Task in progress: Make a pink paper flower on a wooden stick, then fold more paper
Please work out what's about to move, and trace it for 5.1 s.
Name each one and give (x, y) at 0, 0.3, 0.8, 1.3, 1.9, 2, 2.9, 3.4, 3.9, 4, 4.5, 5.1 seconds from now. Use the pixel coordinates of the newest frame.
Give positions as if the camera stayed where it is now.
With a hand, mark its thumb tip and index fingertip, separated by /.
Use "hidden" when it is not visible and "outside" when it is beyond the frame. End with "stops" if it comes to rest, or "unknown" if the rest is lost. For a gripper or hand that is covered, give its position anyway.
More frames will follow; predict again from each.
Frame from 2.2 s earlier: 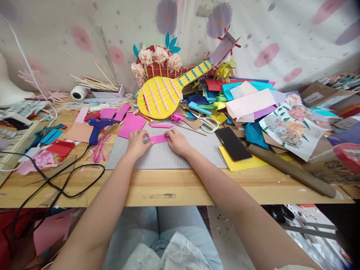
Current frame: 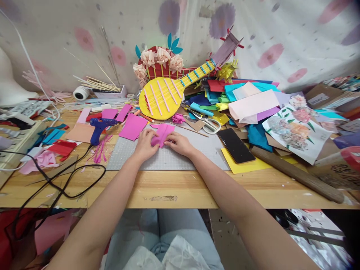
pink paper sheet: (162, 136) (161, 135) (161, 135) (162, 134) (162, 134) (162, 134) (165, 137) (163, 138) (174, 133) (173, 133) (170, 136) (167, 137)
left hand: (158, 144)/(159, 137) (158, 145)/(158, 145) (158, 144)/(159, 145) (162, 144)/(161, 141) (162, 143)/(161, 141) (164, 143)/(162, 141) (152, 145)/(160, 139) (158, 143)/(162, 133) (150, 137)/(151, 125) (155, 140)/(158, 127) (166, 146)/(169, 145) (165, 144)/(168, 142)
right hand: (164, 143)/(164, 143) (164, 140)/(167, 141) (164, 141)/(167, 142) (164, 140)/(167, 141) (169, 139)/(169, 134) (167, 140)/(168, 135) (175, 135)/(176, 129) (166, 139)/(170, 123) (180, 136)/(175, 122) (178, 134)/(174, 121) (175, 138)/(171, 127) (174, 142)/(169, 130)

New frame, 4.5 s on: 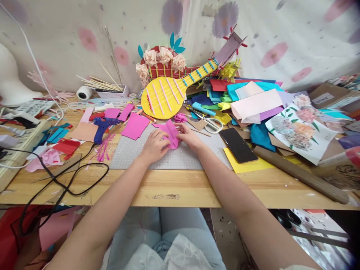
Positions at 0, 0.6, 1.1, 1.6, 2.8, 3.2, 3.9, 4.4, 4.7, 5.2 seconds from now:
pink paper sheet: (172, 135) (169, 136) (166, 139) (166, 140) (165, 138) (164, 137) (163, 135) stops
left hand: (168, 146)/(171, 144) (167, 143)/(170, 142) (160, 143)/(165, 137) (163, 143)/(166, 139) (168, 148)/(165, 143) (159, 144)/(165, 143) (153, 143)/(159, 133) (158, 144)/(161, 137) (158, 143)/(161, 135) (158, 136)/(160, 132)
right hand: (177, 137)/(173, 126) (176, 142)/(171, 130) (171, 144)/(165, 133) (171, 145)/(164, 134) (169, 145)/(164, 137) (167, 146)/(162, 138) (173, 144)/(165, 132) (174, 140)/(168, 129) (169, 143)/(164, 132) (170, 139)/(163, 128)

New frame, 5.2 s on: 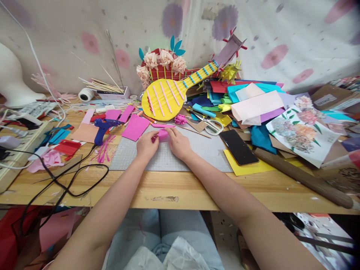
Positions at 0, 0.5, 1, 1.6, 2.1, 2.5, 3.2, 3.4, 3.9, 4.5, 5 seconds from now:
left hand: (158, 138)/(160, 133) (159, 139)/(163, 134) (159, 144)/(163, 136) (158, 144)/(160, 143) (158, 144)/(160, 143) (159, 144)/(162, 142) (159, 144)/(163, 142) (152, 145)/(161, 140) (160, 143)/(163, 143) (162, 144)/(165, 138) (163, 143)/(165, 138)
right hand: (170, 140)/(163, 129) (173, 137)/(167, 130) (166, 144)/(165, 144) (165, 141)/(169, 142) (166, 140)/(168, 140) (165, 140)/(167, 138) (171, 141)/(167, 139) (172, 141)/(168, 139) (172, 142)/(168, 141) stops

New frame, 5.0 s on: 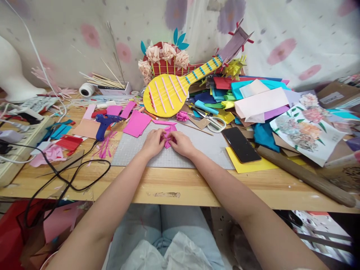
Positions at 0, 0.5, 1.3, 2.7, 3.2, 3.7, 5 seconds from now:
pink paper sheet: (168, 137) (167, 137) (166, 135) (164, 137) (168, 130) (167, 133) (166, 133)
left hand: (165, 140)/(167, 135) (165, 140)/(166, 139) (165, 144)/(163, 143) (157, 139)/(162, 132) (160, 141)/(166, 130) (160, 139)/(164, 130) (162, 139)/(165, 127)
right hand: (170, 141)/(167, 139) (169, 141)/(168, 142) (167, 143)/(168, 142) (164, 147)/(162, 141) (172, 139)/(170, 136) (172, 141)/(170, 135) (174, 135)/(170, 136)

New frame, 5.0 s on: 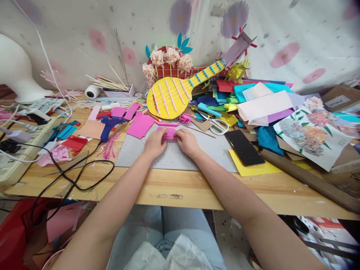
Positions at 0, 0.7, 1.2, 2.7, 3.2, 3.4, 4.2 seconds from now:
left hand: (165, 141)/(168, 128) (162, 138)/(163, 131) (163, 136)/(160, 126) (162, 137)/(166, 137) (159, 138)/(165, 137) (156, 139)/(161, 133) (163, 134)/(162, 126)

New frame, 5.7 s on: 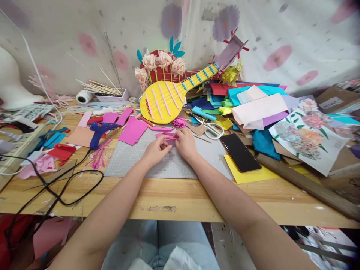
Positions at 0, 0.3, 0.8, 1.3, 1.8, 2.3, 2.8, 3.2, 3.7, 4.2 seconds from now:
left hand: (170, 146)/(170, 138) (158, 145)/(159, 135) (159, 143)/(161, 136) (160, 140)/(158, 132) (160, 140)/(159, 135) (164, 141)/(163, 140) (156, 142)/(161, 141) (155, 135)/(156, 135) (162, 140)/(159, 139) (165, 144)/(162, 139)
right hand: (178, 139)/(173, 138) (178, 139)/(173, 139) (174, 143)/(172, 139) (172, 140)/(174, 139) (173, 140)/(173, 139) (170, 141)/(170, 139) (178, 142)/(174, 137) (175, 135)/(174, 134) (172, 138)/(171, 137) (169, 141)/(168, 137)

